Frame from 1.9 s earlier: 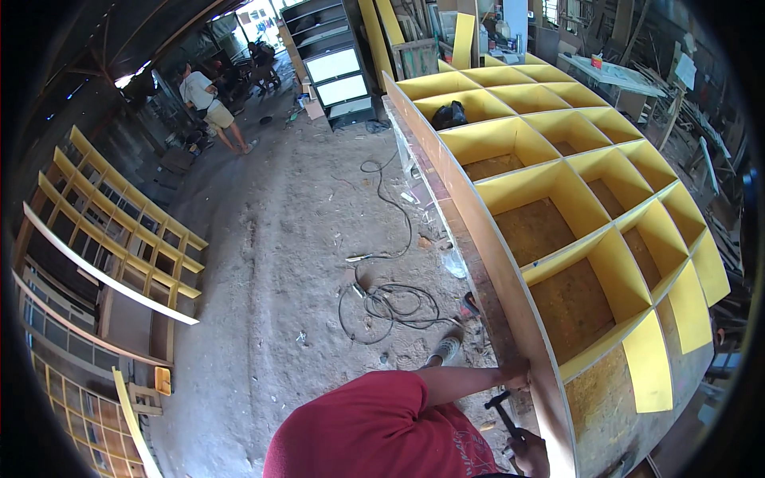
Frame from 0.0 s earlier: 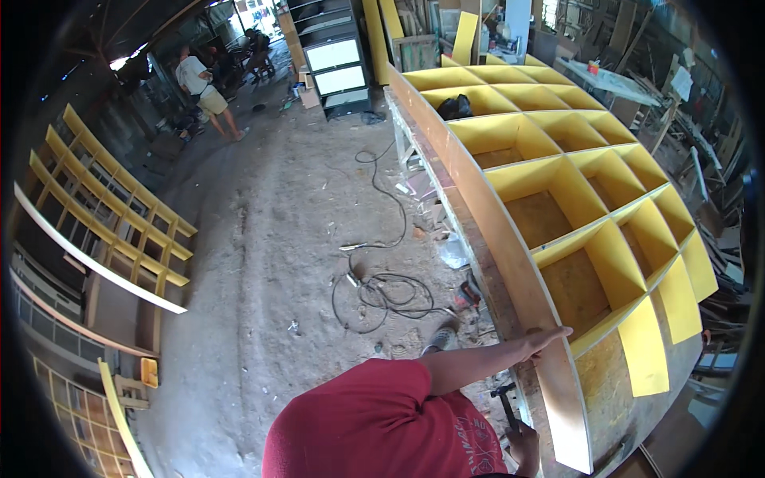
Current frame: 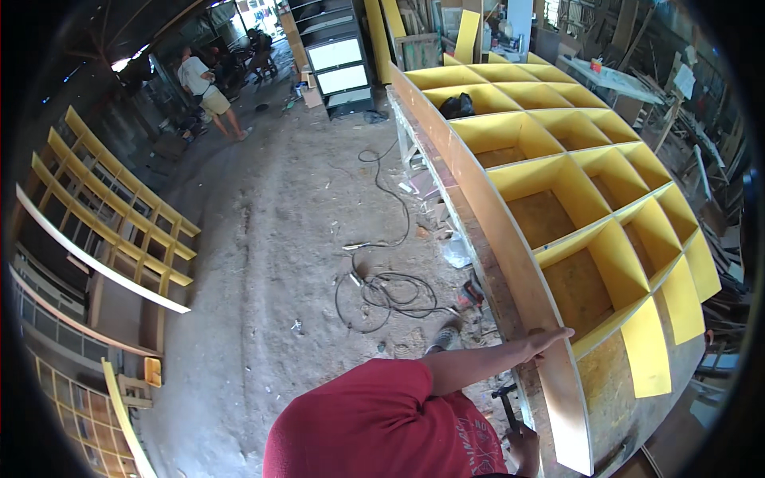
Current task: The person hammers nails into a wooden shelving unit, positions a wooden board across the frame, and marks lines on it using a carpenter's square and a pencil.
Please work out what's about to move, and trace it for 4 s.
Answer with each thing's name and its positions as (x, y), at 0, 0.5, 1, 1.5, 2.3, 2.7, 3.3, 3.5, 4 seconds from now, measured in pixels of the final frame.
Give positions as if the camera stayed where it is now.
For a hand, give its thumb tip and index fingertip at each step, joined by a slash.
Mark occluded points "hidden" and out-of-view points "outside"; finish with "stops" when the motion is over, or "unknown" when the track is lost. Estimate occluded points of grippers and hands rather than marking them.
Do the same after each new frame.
hammer: (509, 410) (512, 406) (508, 410) (513, 407) (494, 418) (509, 405) (511, 400) (503, 405) (485, 409)
left hand: (570, 331)/(551, 342) (564, 331)/(545, 338) (556, 338)/(550, 344) (553, 341)/(542, 352) (548, 348)/(543, 358) (549, 341)/(543, 357) (556, 333)/(545, 347) stops
right hand: (509, 431)/(513, 424) (512, 427)/(518, 422) (509, 432)/(511, 432) (515, 426)/(514, 428) (503, 434)/(502, 433) (515, 423)/(512, 423) (511, 422)/(508, 422) (511, 423)/(507, 422) (495, 429)/(492, 427)

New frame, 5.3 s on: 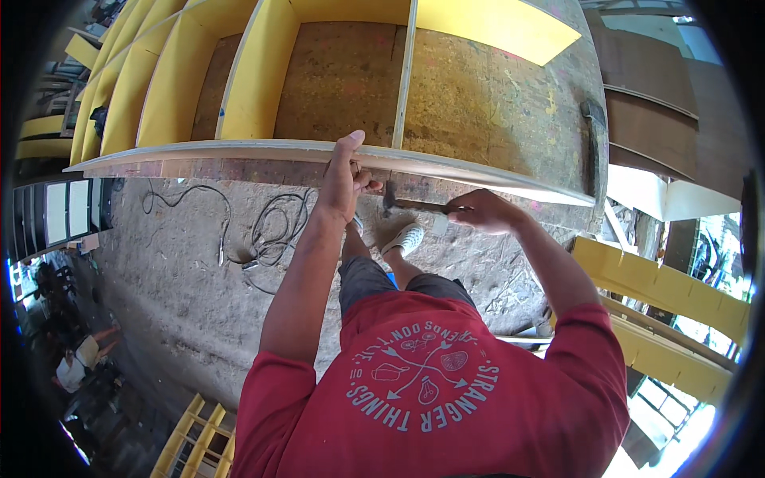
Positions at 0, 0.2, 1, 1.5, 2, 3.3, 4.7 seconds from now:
hammer: (421, 206) (423, 280) (411, 257) (415, 206) (418, 201) (411, 244) (426, 213)
left hand: (352, 135)/(370, 153) (353, 135)/(370, 153) (355, 133)/(373, 153) (356, 131)/(372, 151) (355, 132)/(367, 152) (357, 132)/(368, 155) (358, 180)/(368, 181)
right hand: (449, 219)/(446, 215) (447, 267)/(445, 266) (441, 261)/(438, 258) (441, 224)/(437, 216) (438, 221)/(438, 217) (441, 250)/(434, 243) (449, 244)/(454, 240)

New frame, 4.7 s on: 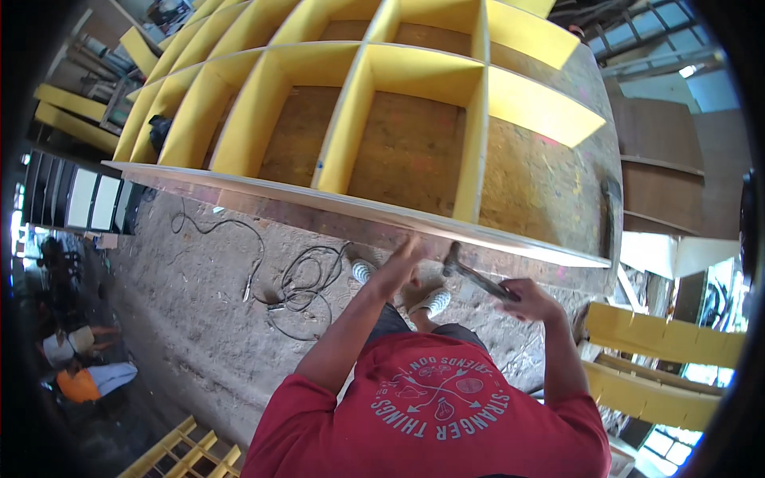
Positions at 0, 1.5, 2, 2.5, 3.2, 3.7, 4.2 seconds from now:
hammer: (478, 278) (269, 186) (192, 156) (207, 105) (166, 78) (124, 73) (138, 91)
black plastic bag: (159, 131) (159, 131) (159, 131) (159, 131) (116, 132) (103, 120) (93, 125)
left hand: (427, 246)/(430, 247) (227, 242)/(227, 233) (146, 208)/(148, 203) (132, 168)/(133, 166) (117, 132)/(119, 128) (106, 120)/(106, 115) (96, 120)/(94, 118)
right hand: (496, 305)/(498, 302) (223, 226)/(228, 212) (146, 192)/(151, 187) (157, 130)/(163, 115) (111, 122)/(110, 114) (96, 112)/(93, 109) (96, 117)/(96, 114)

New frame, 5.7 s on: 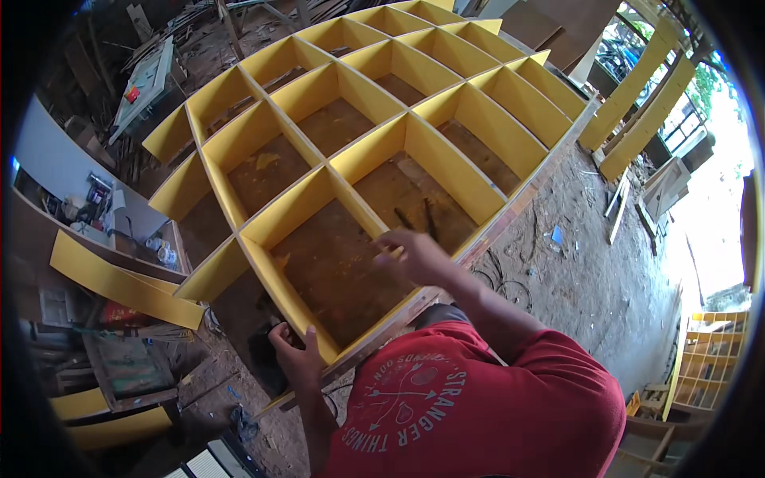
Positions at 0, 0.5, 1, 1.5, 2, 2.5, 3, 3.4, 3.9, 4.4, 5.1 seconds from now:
hammer: (430, 219) (430, 219) (430, 219) (430, 219) (430, 219) (430, 219) (430, 219) (430, 219) (430, 219) (429, 244) (277, 314)
yellow wooden shelving unit: (353, 149) (416, 109) (413, 113) (377, 125) (379, 127) (378, 128) (387, 132) (390, 131) (385, 134) (364, 145) (364, 145)
black plastic bag: (268, 355) (268, 355) (268, 355) (268, 355) (268, 355) (268, 355) (268, 355) (268, 355) (268, 355) (268, 355) (288, 348)
left hand: (309, 328)/(286, 326) (289, 340)/(282, 350) (300, 353)/(297, 361) (312, 338)/(307, 345) (324, 344)/(321, 352) (318, 344)/(317, 354) (320, 345)/(317, 350) (317, 350)/(312, 354) (314, 346)/(307, 352) (316, 345)/(305, 347) (279, 352)/(269, 341)
right hand: (381, 259)/(382, 243) (479, 206)/(480, 200) (489, 207)/(486, 204) (490, 204)/(487, 198) (500, 207)/(499, 201) (496, 207)/(495, 201) (496, 204)/(494, 197) (495, 204)/(494, 198) (473, 179)/(473, 162) (422, 246)/(427, 223) (422, 239)/(428, 228)

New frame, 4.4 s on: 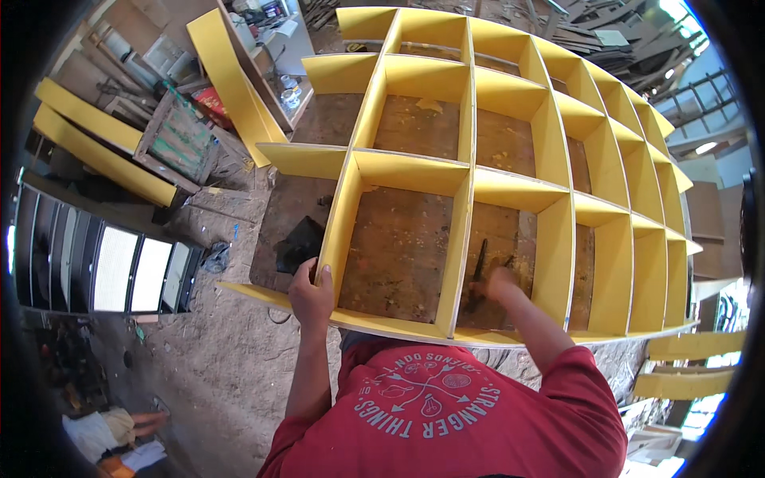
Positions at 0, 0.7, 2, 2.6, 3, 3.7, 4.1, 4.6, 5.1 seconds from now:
hammer: (480, 288) (322, 218) (337, 177) (396, 41) (399, 42) (401, 57) (393, 46) (474, 59) (483, 71)
left hand: (324, 268)/(315, 261) (295, 244)/(296, 230) (319, 175)/(342, 177) (384, 141)/(355, 117) (383, 139)/(356, 118) (388, 138)/(367, 115) (383, 142)/(360, 118) stops
right hand: (475, 284)/(496, 272) (480, 281)/(493, 278) (311, 221)/(307, 230) (396, 68)/(402, 46) (400, 71)/(401, 51) (406, 79)/(406, 59) (401, 68)/(399, 46) (475, 75)/(479, 60) (491, 88)/(498, 75)

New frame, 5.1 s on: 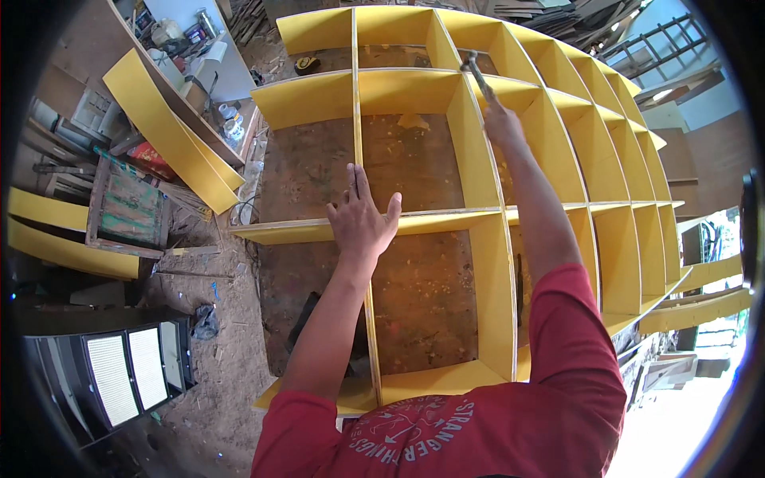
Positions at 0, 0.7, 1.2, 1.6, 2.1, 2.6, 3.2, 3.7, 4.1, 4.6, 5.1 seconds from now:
hammer: (482, 82) (552, 212) (567, 357) (573, 385) (581, 362) (525, 400) (443, 364) (398, 347) (317, 323) (298, 317) (298, 317)
yellow wooden board: (164, 135) (164, 135) (164, 135) (164, 135) (164, 135) (164, 135) (164, 135) (164, 135) (164, 135) (162, 104) (206, 100)
left hand: (393, 199)/(355, 169) (391, 193)/(354, 164) (368, 192)/(338, 168) (499, 362)/(504, 326) (501, 377)/(520, 345) (468, 418)/(485, 394) (249, 408)/(249, 397) (197, 292)/(202, 281) (158, 174)/(158, 167) (151, 110)/(155, 112) (174, 128)/(176, 135)
right hand: (496, 104)/(499, 86) (552, 253)/(563, 228) (547, 386)/(555, 375) (554, 409)/(562, 397) (565, 388)/(566, 377) (496, 424)/(507, 408) (408, 383)/(432, 376) (392, 382)/(411, 379) (324, 334)/(336, 330) (246, 309)/(262, 313) (213, 276)/(227, 283)

